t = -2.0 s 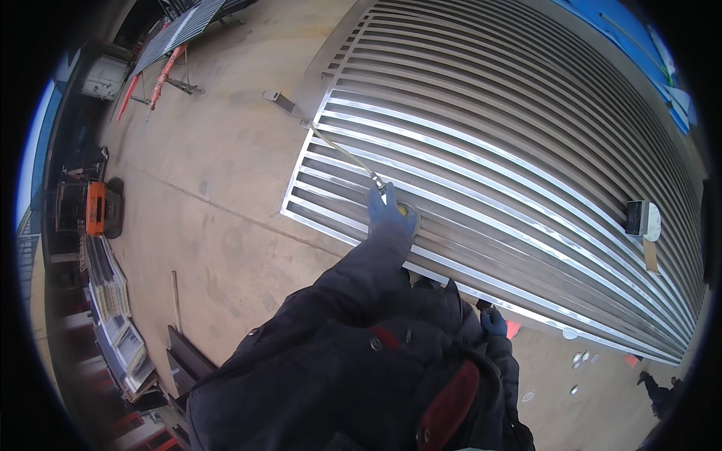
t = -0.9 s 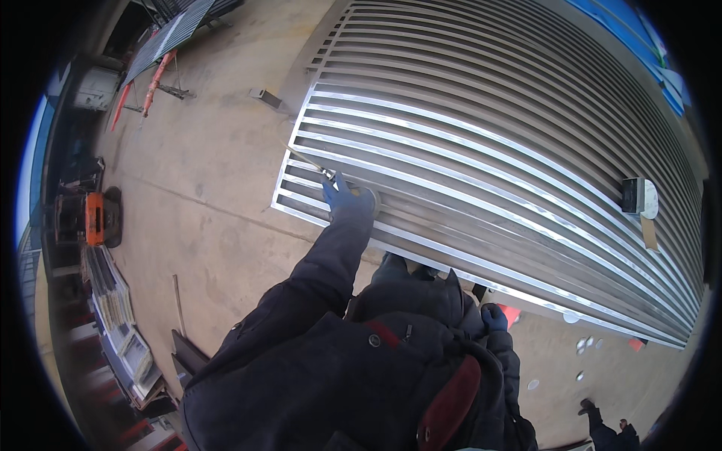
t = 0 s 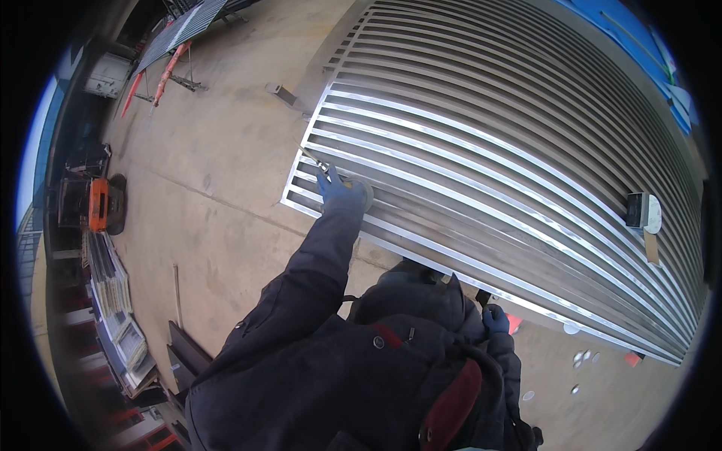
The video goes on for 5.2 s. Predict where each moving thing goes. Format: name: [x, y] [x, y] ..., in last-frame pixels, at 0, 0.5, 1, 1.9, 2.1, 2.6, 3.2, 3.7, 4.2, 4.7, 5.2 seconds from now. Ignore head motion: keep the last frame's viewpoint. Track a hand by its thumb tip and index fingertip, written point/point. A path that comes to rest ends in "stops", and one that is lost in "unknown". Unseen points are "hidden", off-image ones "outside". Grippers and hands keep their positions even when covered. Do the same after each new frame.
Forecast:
pneumatic orbital sander: [338, 183] [389, 186] [395, 195] [383, 195] [381, 196] [403, 198] [416, 206] [421, 208] [406, 206] [408, 198] [344, 165]
yellowish air hose: [306, 153] [306, 153] [306, 153] [306, 153] [306, 153] [306, 153] [277, 159] [237, 224] [277, 232] [250, 229] [206, 221]
left hand: [360, 183]/[333, 167] [408, 195]/[385, 170] [414, 199]/[392, 177] [408, 192]/[381, 181] [398, 193]/[377, 182] [412, 198]/[402, 183] [321, 158]/[326, 143] [281, 232]/[275, 233] [302, 267]/[307, 274] [294, 263]/[301, 263] [260, 254]/[266, 253]
right hand: [483, 310]/[484, 309] [478, 303]/[480, 301] [488, 304]/[490, 302] [501, 298]/[503, 297] [495, 287]/[498, 284] [411, 225]/[422, 197] [417, 218]/[425, 203] [420, 216]/[424, 198] [406, 215]/[413, 197] [405, 207]/[412, 189] [348, 175]/[349, 157]

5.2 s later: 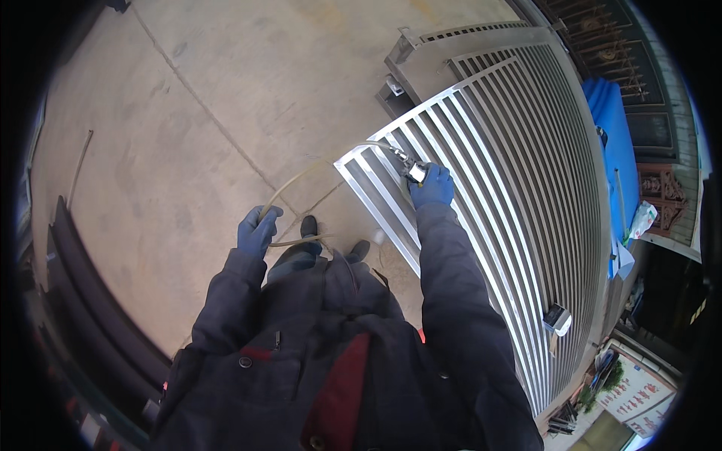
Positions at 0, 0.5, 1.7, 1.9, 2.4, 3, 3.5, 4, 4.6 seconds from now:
pneumatic orbital sander: [416, 171] [418, 198] [424, 213] [451, 244] [441, 232] [434, 221] [436, 224] [456, 257] [448, 236]
yellowish air hose: [302, 173] [328, 169] [346, 182] [376, 219] [368, 194] [364, 169] [376, 173] [398, 214] [372, 207]
left hand: [274, 213]/[279, 214] [282, 209]/[285, 209] [285, 206]/[291, 208] [305, 233]/[309, 224] [295, 221]/[299, 224] [280, 199]/[290, 208] [286, 201]/[298, 213] [316, 240]/[324, 249] [300, 248]/[312, 255]
right hand: [413, 182]/[428, 170] [414, 206]/[428, 195] [419, 220]/[441, 215] [442, 247]/[460, 240] [436, 242]/[454, 233] [430, 230]/[451, 223] [431, 233]/[452, 226] [450, 261]/[467, 255] [444, 243]/[458, 231]

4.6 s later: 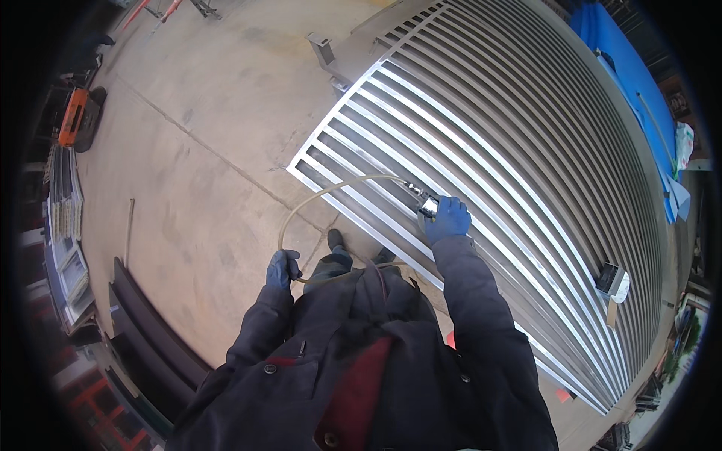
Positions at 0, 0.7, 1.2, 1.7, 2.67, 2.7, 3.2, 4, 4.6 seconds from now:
pneumatic orbital sander: [429, 206] [394, 173] [376, 143] [359, 126] [364, 154] [359, 152] [364, 149] [364, 154] [353, 138]
yellowish air hose: [318, 194] [288, 184] [262, 176] [253, 192] [251, 194] [249, 193] [249, 196] [247, 200] [243, 198]
left hand: [277, 248]/[294, 254] [257, 234]/[273, 236] [245, 223]/[260, 225] [248, 229]/[265, 229] [239, 236]/[253, 235] stops
right hand: [427, 215]/[438, 198] [394, 182]/[401, 165] [377, 154]/[381, 135] [365, 136]/[366, 119] [367, 166]/[366, 146] [362, 162]/[361, 142] [365, 159]/[366, 138] [367, 165]/[368, 142] [361, 153]/[360, 131]

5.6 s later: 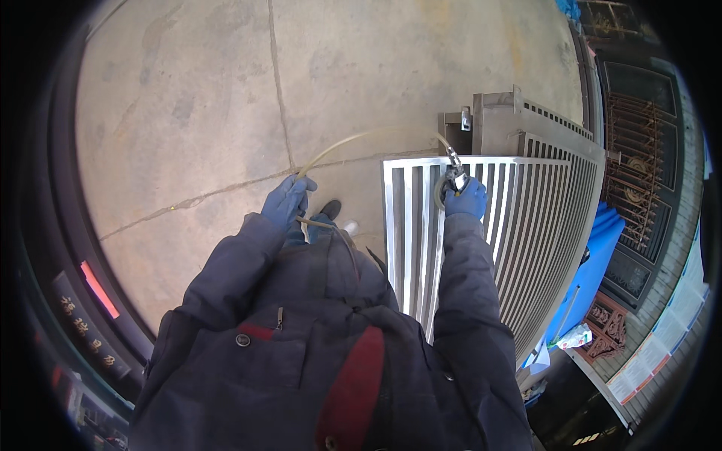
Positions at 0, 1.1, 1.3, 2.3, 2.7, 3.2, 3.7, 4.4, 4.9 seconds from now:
pneumatic orbital sander: [457, 179] [455, 192] [449, 221] [454, 206] [449, 211] [440, 252] [436, 234] [432, 210] [440, 250]
yellowish air hose: [344, 141] [344, 146] [354, 161] [356, 155] [357, 154] [365, 184] [357, 163] [339, 141] [378, 185]
left hand: [300, 181]/[311, 187] [302, 186]/[311, 191] [300, 186]/[310, 192] [306, 192]/[315, 197] [308, 192]/[317, 200] [313, 203]/[321, 208] [293, 180]/[303, 188] [284, 179]/[295, 188] [317, 199]/[322, 207]
right hand: [449, 194]/[467, 183] [448, 207]/[466, 195] [443, 230]/[459, 221] [449, 220]/[464, 211] [444, 223]/[460, 216] [434, 255]/[449, 249] [431, 238]/[447, 230] [425, 222]/[443, 214] [432, 256]/[449, 253]

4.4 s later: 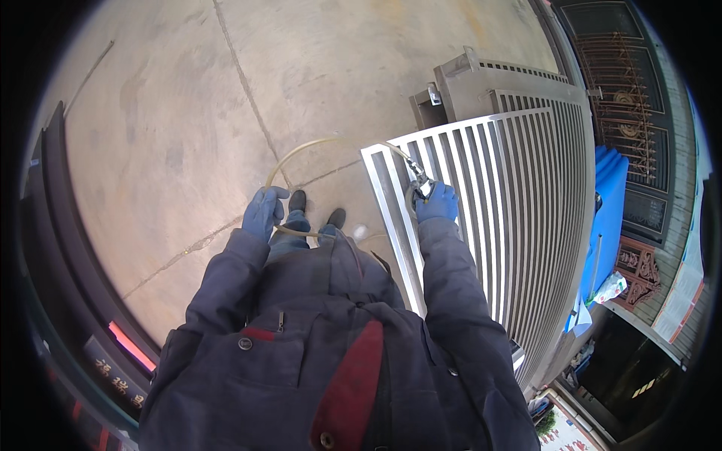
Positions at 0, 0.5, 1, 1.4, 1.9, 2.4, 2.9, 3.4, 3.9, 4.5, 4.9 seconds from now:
pneumatic orbital sander: [424, 187] [444, 226] [454, 252] [438, 211] [439, 208] [442, 213] [444, 218] [442, 236] [435, 258] [443, 294] [437, 279]
yellowish air hose: [314, 142] [361, 173] [379, 209] [352, 151] [355, 156] [348, 167] [346, 179] [367, 173] [378, 184] [386, 221] [383, 200]
left hand: [271, 189]/[285, 195] [306, 199]/[314, 207] [327, 222]/[332, 225] [292, 178]/[299, 185] [298, 191]/[306, 197] [296, 195]/[303, 201] [295, 203]/[302, 205] [303, 185]/[309, 191] [308, 180]/[312, 178] [340, 215]/[339, 209] [337, 207]/[335, 199]
right hand: [421, 201]/[436, 188] [438, 233]/[453, 225] [447, 256]/[463, 250] [435, 223]/[449, 213] [436, 218]/[452, 208] [439, 223]/[455, 214] [441, 226]/[456, 219] [436, 242]/[451, 234] [428, 260]/[446, 262] [434, 299]/[450, 293] [429, 284]/[447, 280]

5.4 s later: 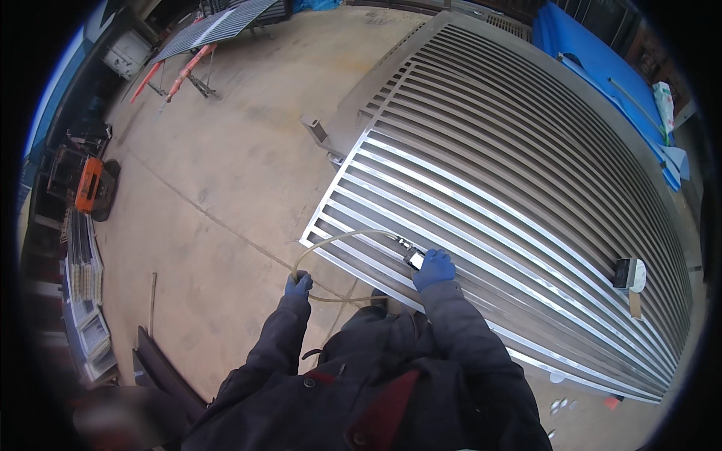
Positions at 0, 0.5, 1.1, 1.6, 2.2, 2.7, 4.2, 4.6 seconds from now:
pneumatic orbital sander: [415, 259] [457, 280] [464, 270] [440, 257] [419, 244] [419, 244] [437, 265] [425, 266]
yellowish air hose: [333, 238] [380, 250] [387, 243] [364, 237] [338, 232] [342, 230] [354, 241] [354, 241]
left hand: [308, 275]/[305, 273] [345, 284]/[346, 283] [351, 278]/[354, 276] [333, 280]/[337, 279] [321, 280]/[325, 278] [323, 280]/[327, 278] [416, 277]/[413, 269] [436, 260]/[417, 254]
right hand: [421, 269]/[431, 257] [449, 281]/[464, 272] [456, 271]/[472, 266] [433, 257]/[449, 250] [415, 252]/[431, 242] [416, 251]/[431, 240] [436, 273]/[454, 260] [428, 286]/[445, 266]

